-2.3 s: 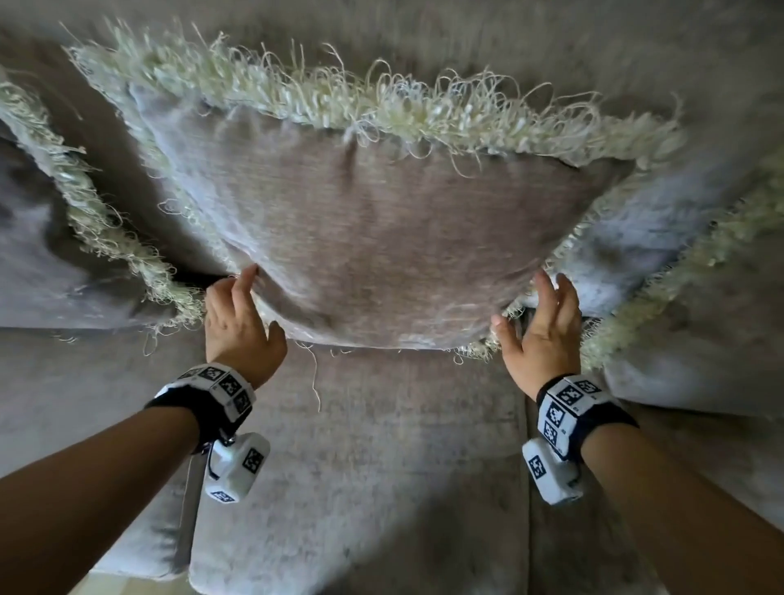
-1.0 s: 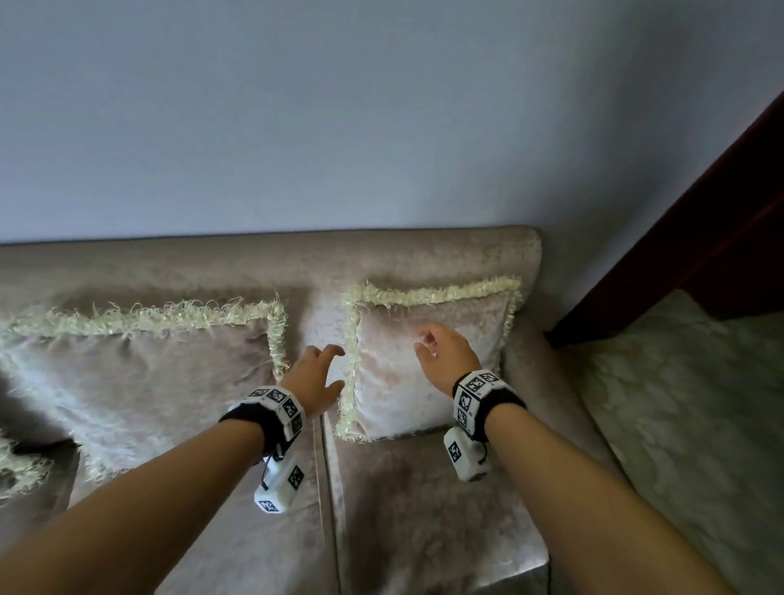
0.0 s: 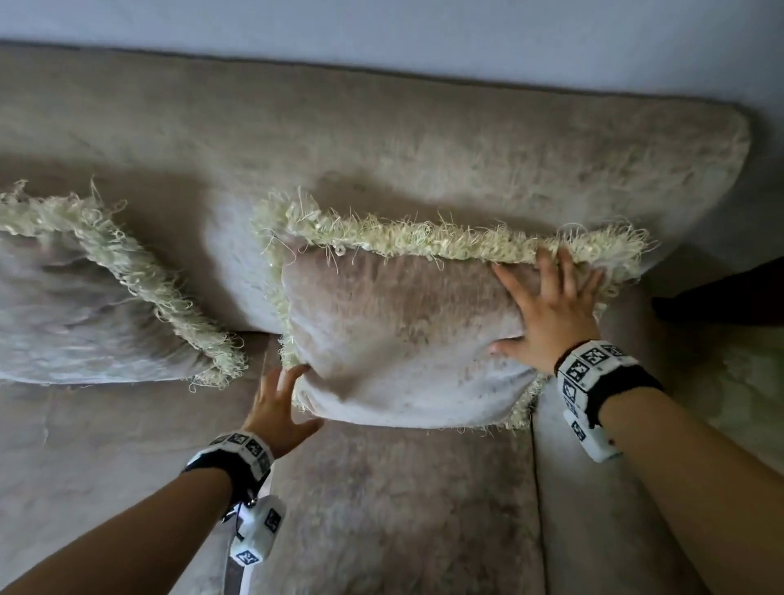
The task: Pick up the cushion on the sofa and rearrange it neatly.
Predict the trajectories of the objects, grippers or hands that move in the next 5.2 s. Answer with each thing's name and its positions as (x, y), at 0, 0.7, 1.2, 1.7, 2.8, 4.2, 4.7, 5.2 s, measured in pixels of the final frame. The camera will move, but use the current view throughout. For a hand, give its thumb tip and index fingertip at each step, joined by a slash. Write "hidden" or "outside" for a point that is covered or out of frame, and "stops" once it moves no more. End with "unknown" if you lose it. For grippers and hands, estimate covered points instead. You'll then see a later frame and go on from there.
taupe velvet cushion with cream fringe: (423, 325) (415, 318) (444, 246) (432, 271) (452, 282) (443, 313) stops
left hand: (325, 423)/(309, 367) (324, 402)/(318, 362) (251, 338)/(258, 278) (271, 334)/(270, 280) (327, 351)/(331, 266) (312, 366)/(303, 301) (9, 443)/(16, 356) outside
right hand: (487, 349)/(499, 262) (508, 346)/(510, 295) (549, 349)/(601, 292) (507, 350)/(554, 299) (523, 348)/(569, 282) (550, 374)/(561, 312) (476, 422)/(490, 341) (39, 569)/(98, 462)

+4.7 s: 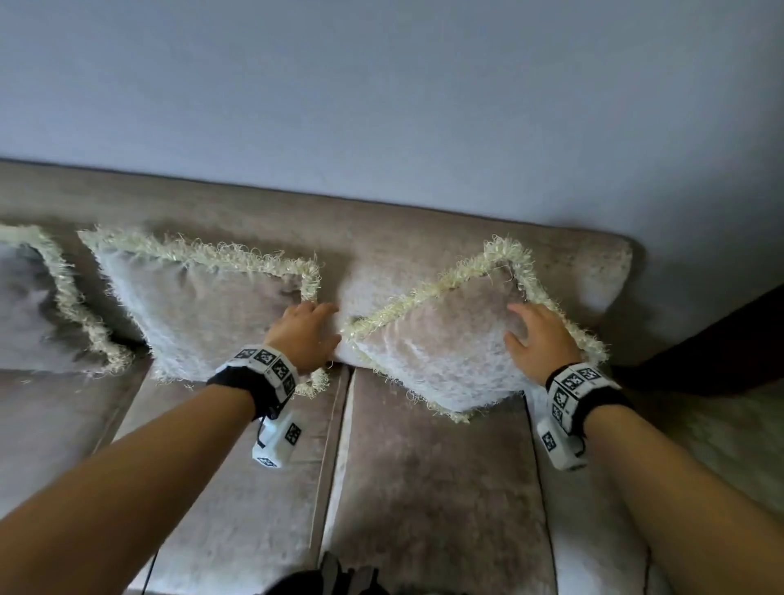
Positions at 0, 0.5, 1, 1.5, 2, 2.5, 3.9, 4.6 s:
taupe velvet cushion with cream fringe: (208, 309) (208, 309) (208, 309) (208, 309) (226, 315) (236, 317) (219, 289) (216, 287)
left hand: (339, 335)/(335, 308) (228, 350)/(234, 322) (140, 356)/(139, 327) (118, 342)/(117, 309) (165, 361)/(158, 319) (167, 353)/(172, 339) (135, 298)/(146, 273) (141, 310)/(159, 276)
right hand: (507, 333)/(510, 308) (386, 351)/(397, 326) (281, 321)/(285, 300) (220, 303)/(225, 268) (241, 318)/(251, 285) (271, 326)/(266, 300) (262, 324)/(283, 299) (246, 308)/(271, 275)

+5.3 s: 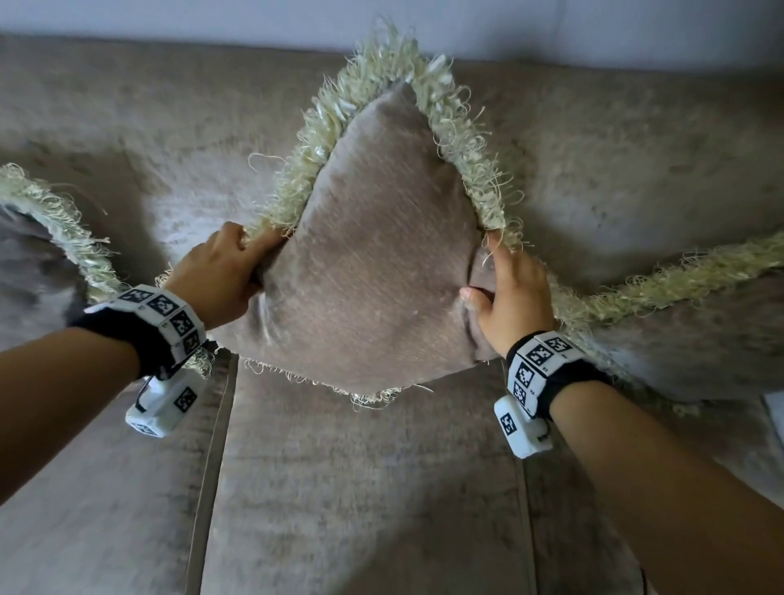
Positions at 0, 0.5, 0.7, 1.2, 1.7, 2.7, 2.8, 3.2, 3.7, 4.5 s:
taupe velvet cushion with cream fringe: (374, 255) (366, 290) stops
taupe velvet cushion with cream fringe: (34, 270) (34, 270) (34, 270) (34, 270) (34, 270) (34, 270) (34, 270) (34, 270) (16, 288) outside
left hand: (263, 289)/(282, 234) (233, 307)/(252, 240) (165, 282)/(189, 215) outside unknown
right hand: (469, 292)/(492, 238) (528, 342)/(529, 293) (578, 311)/(571, 287) (544, 349)/(527, 269) unknown

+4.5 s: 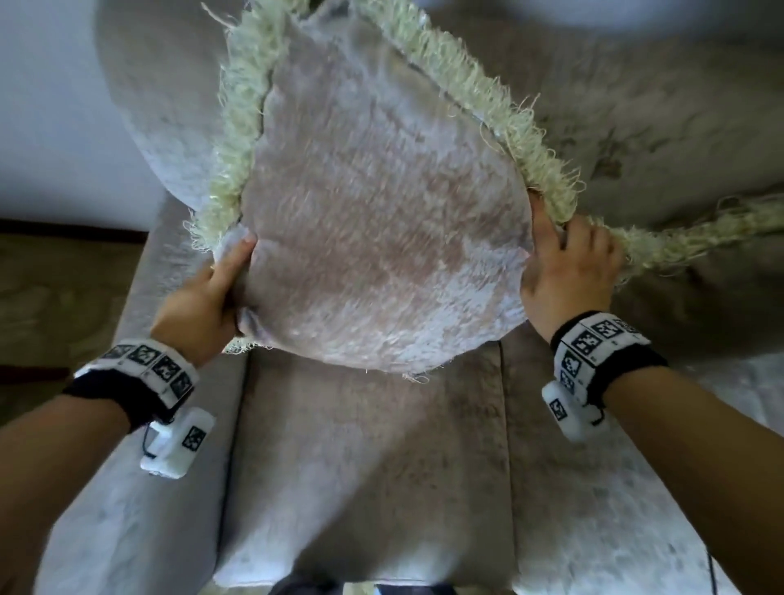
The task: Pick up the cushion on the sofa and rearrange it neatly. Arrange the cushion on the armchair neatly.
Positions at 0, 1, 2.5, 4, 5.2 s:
taupe velvet cushion with cream fringe: (382, 209) (364, 227) (369, 227) (323, 329) hidden
left hand: (242, 315)/(251, 239) (261, 245)/(255, 211) (280, 242)/(268, 198) outside unknown
right hand: (533, 279)/(539, 203) (443, 292)/(463, 224) (461, 273)/(476, 213) (590, 165)/(551, 124) unknown

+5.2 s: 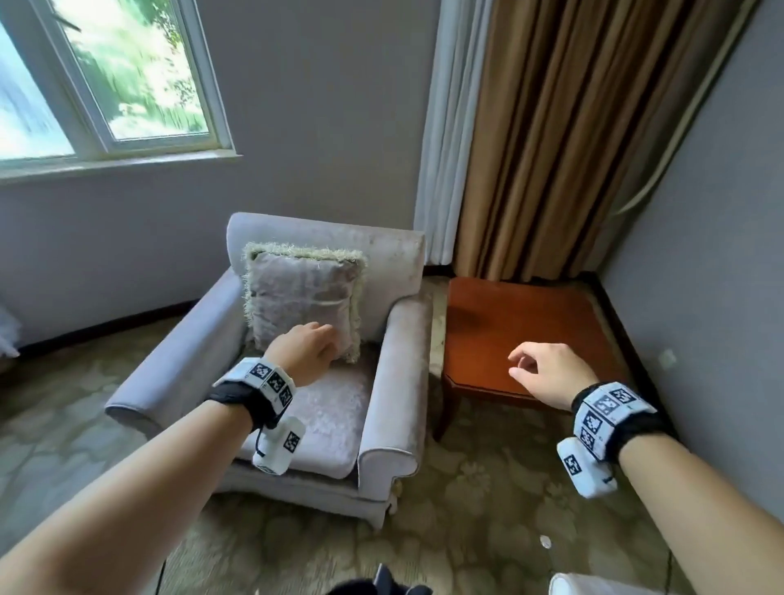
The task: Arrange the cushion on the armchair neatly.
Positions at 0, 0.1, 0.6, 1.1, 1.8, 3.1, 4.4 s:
grey velvet cushion with cream fringe: (303, 301) (303, 301) (303, 301) (303, 301) (303, 301) (294, 290) (304, 282)
left hand: (330, 343)/(328, 351) (307, 335)/(305, 343) (209, 302)/(207, 304) (133, 304)/(131, 307) (222, 284)/(224, 280) (265, 319)/(262, 294) (266, 298)/(270, 284)
right hand: (510, 370)/(510, 365) (473, 346)/(472, 342) (315, 278)/(313, 277) (228, 283)/(231, 285) (302, 271)/(303, 270) (336, 294)/(329, 275) (341, 316)/(351, 291)

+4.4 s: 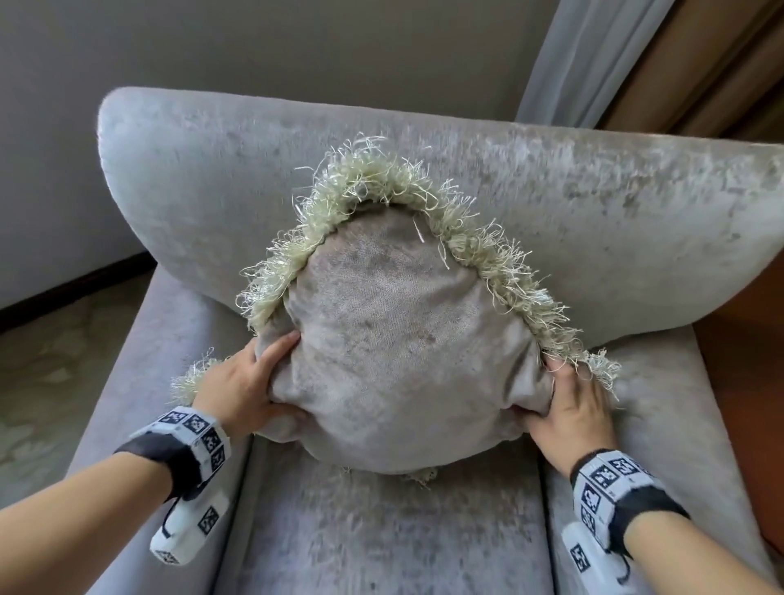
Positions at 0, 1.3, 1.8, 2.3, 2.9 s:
grey velvet cushion with cream fringe: (398, 337) (429, 331) (417, 334) stops
left hand: (301, 421)/(294, 342) (312, 407)/(310, 315) (289, 399)/(283, 331) (302, 408)/(313, 308) (308, 390)/(334, 335)
right hand: (517, 431)/(546, 362) (596, 424)/(594, 368) (584, 427)/(589, 372) (509, 416)/(550, 339) (535, 388)/(546, 345)

